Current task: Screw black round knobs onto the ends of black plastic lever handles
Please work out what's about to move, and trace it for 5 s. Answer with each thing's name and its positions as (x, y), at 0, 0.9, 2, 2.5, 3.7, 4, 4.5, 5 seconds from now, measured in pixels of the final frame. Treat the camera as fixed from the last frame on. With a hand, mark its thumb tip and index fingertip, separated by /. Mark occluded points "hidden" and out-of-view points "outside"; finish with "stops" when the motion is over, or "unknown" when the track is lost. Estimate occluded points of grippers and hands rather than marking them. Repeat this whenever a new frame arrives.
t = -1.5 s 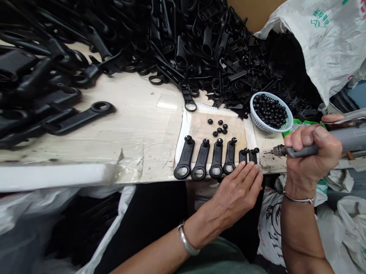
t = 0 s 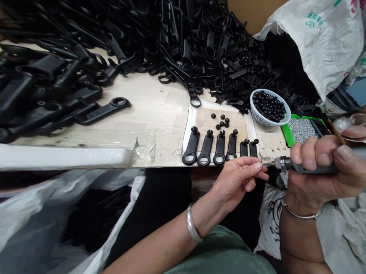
grey electric screwdriver: (327, 162) (319, 134) (299, 115) (301, 106) (291, 111) (284, 111) (290, 105) (298, 122)
left hand: (268, 165)/(261, 164) (252, 173)/(261, 162) (251, 174)/(259, 162) (253, 176)/(261, 163) (254, 173)/(259, 161) (256, 173)/(259, 162) stops
right hand: (335, 149)/(352, 135) (310, 117)/(320, 113) (275, 109)/(284, 107) (265, 112)/(272, 105) (263, 106)/(274, 104) (254, 108)/(265, 109) (255, 111)/(263, 104) unknown

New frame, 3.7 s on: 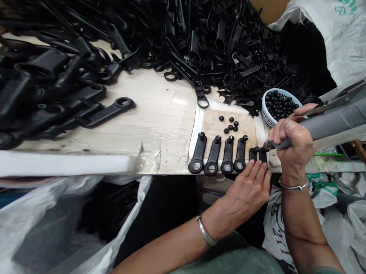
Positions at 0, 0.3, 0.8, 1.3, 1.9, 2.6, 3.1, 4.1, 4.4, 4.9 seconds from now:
grey electric screwdriver: (320, 126) (311, 125) (320, 119) (327, 139) (336, 162) (343, 171) (337, 165) (312, 133) (308, 133) (299, 127)
black plastic lever handle: (228, 155) (228, 155) (228, 155) (228, 155) (229, 153) (227, 155) (228, 163) (229, 159) stops
black plastic lever handle: (253, 157) (252, 157) (253, 157) (255, 158) (253, 165) stops
black plastic lever handle: (263, 157) (262, 157) (263, 157) (263, 157) (264, 164) stops
left hand: (264, 184)/(269, 169) (266, 183)/(269, 170) (264, 182)/(270, 170) (265, 180)/(271, 168) (231, 174)/(247, 162) (235, 177)/(246, 165) (237, 187)/(247, 173) (233, 189)/(248, 172) (234, 187)/(248, 171) (237, 187)/(247, 171)
right hand: (283, 117)/(297, 114) (273, 119)/(286, 119) (274, 122)/(284, 113) unknown

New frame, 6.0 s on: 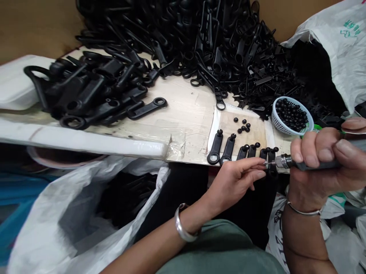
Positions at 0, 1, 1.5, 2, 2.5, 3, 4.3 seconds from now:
grey electric screwdriver: (326, 157) (325, 164) (323, 167) (323, 161) (320, 132) (311, 126) (311, 109)
left hand: (265, 171)/(268, 165) (269, 168)/(265, 171) (269, 167)/(264, 172) (264, 168)/(266, 161) (249, 174)/(258, 167) (252, 176)/(257, 167) (252, 175)/(256, 168)
right hand: (336, 143)/(355, 127) (332, 155)/(361, 137) (337, 157)/outside (328, 151)/(354, 135) (300, 119)/(315, 113) (290, 113)/(304, 108) (265, 117)/(272, 111)

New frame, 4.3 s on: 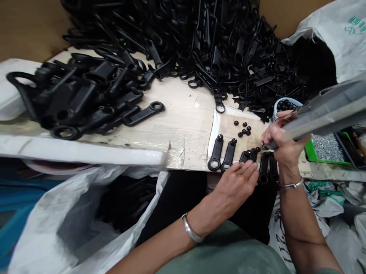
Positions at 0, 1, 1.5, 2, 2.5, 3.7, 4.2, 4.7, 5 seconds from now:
grey electric screwdriver: (317, 118) (308, 138) (302, 135) (299, 130) (305, 121) (311, 134) (318, 141) (313, 144) (305, 139)
black plastic lever handle: (216, 154) (216, 154) (216, 154) (216, 154) (216, 154) (217, 153) (223, 154) (223, 153) (223, 158)
left hand: (254, 180)/(258, 173) (253, 179)/(259, 170) (254, 179)/(259, 172) (254, 180)/(259, 171) (254, 179)/(259, 169) (235, 175)/(237, 162) (241, 173)/(241, 162) (227, 173)/(240, 162) (226, 180)/(240, 168)
right hand: (269, 125)/(276, 118) (275, 128)/(288, 120) (271, 127)/(285, 119) (262, 125)/(274, 127) (260, 125)/(268, 124) (286, 123)/(300, 113) (296, 130)/(310, 119) (291, 131)/(306, 118) (281, 127)/(296, 115)

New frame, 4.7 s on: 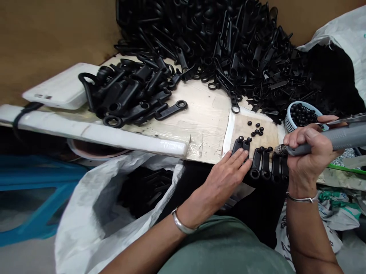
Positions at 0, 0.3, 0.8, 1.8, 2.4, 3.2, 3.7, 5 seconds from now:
grey electric screwdriver: (327, 142) (320, 136) (306, 124) (297, 123) (303, 121) (319, 154) (312, 158) (306, 130)
left hand: (238, 169)/(251, 160) (238, 176)/(251, 166) (240, 178)/(251, 166) (241, 178)/(251, 166) (243, 177)/(252, 164) (251, 163)/(255, 164) (252, 165)/(257, 167) (252, 178)/(255, 168)
right hand: (305, 129)/(321, 118) (296, 125)/(311, 114) (279, 115)/(293, 106) (272, 116)/(281, 111) (279, 114)/(286, 118) (310, 140)/(336, 124) (308, 144)/(319, 156) (292, 117)/(294, 131)

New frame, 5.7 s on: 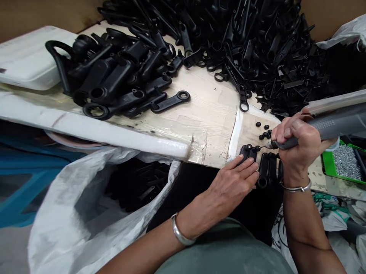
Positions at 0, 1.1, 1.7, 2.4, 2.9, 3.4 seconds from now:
grey electric screwdriver: (321, 130) hidden (308, 134) (301, 134) (297, 128) hidden

